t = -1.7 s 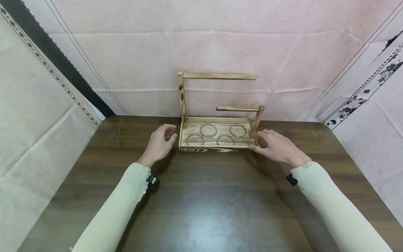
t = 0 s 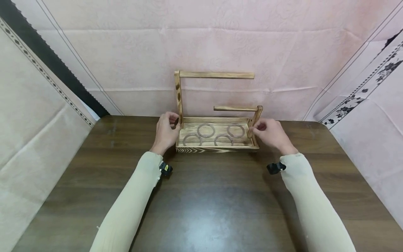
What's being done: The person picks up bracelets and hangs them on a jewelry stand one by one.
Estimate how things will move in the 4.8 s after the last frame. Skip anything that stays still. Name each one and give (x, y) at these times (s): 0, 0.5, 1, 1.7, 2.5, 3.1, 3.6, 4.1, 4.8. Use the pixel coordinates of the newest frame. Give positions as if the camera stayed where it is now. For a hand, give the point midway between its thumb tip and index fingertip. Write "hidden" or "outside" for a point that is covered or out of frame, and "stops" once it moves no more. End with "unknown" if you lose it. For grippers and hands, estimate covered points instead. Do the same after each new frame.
left hand: (178, 120) (188, 127) (194, 133) (195, 139) (219, 133) (233, 132) (243, 131) (244, 131) (235, 135)
right hand: (251, 129) (255, 118) stops

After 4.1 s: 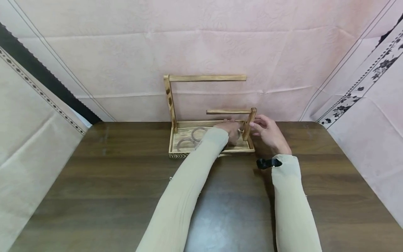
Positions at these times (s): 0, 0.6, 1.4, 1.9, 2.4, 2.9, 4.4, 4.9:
translucent pale purple bangle: (232, 134) (233, 132) (230, 134) (226, 135) (224, 136) (222, 134) (212, 124) (211, 120)
left hand: (239, 133) (230, 138) (231, 139) (227, 140) (225, 140) (225, 139) (216, 126) (213, 122)

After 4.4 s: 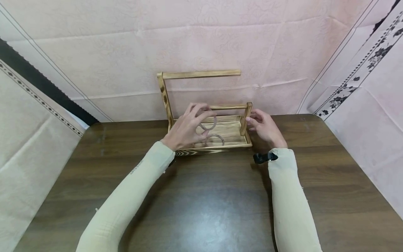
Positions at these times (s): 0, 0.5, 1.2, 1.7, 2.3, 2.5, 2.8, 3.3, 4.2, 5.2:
translucent pale purple bangle: (208, 121) (207, 117) (209, 116) (210, 115) (213, 115) (214, 115) (215, 116) (218, 116) (221, 115) (227, 115)
left hand: (212, 122) (209, 118) (210, 117) (212, 117) (215, 117) (216, 117) (217, 117) (219, 117) (222, 117) (227, 117)

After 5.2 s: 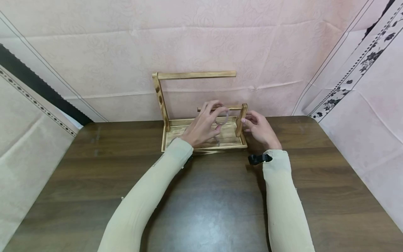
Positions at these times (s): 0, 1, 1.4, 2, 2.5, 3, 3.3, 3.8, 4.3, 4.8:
translucent pale purple bangle: (222, 116) (226, 116) (227, 116) (229, 116) (231, 115) (233, 114) (233, 114) (229, 113) stops
left hand: (223, 118) (225, 117) (227, 117) (229, 116) (231, 116) (232, 116) (233, 116) (229, 117) (224, 122) (221, 127)

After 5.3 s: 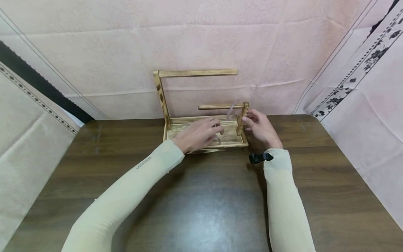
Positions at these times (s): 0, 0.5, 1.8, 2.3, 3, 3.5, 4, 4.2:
left hand: (217, 134) (215, 139) (213, 143) (214, 142) (212, 144) (213, 141) stops

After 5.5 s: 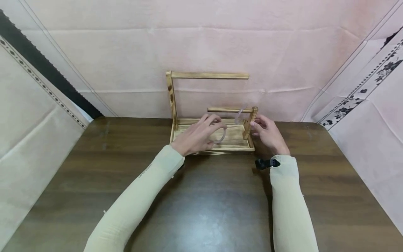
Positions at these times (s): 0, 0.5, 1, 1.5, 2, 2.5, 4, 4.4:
translucent pale purple bangle: (218, 135) (218, 134) (218, 132) (217, 131) (215, 128) (213, 125) (210, 118) (211, 118)
left hand: (220, 136) (220, 135) (219, 134) (220, 133) (217, 130) (214, 126) (211, 119) (212, 119)

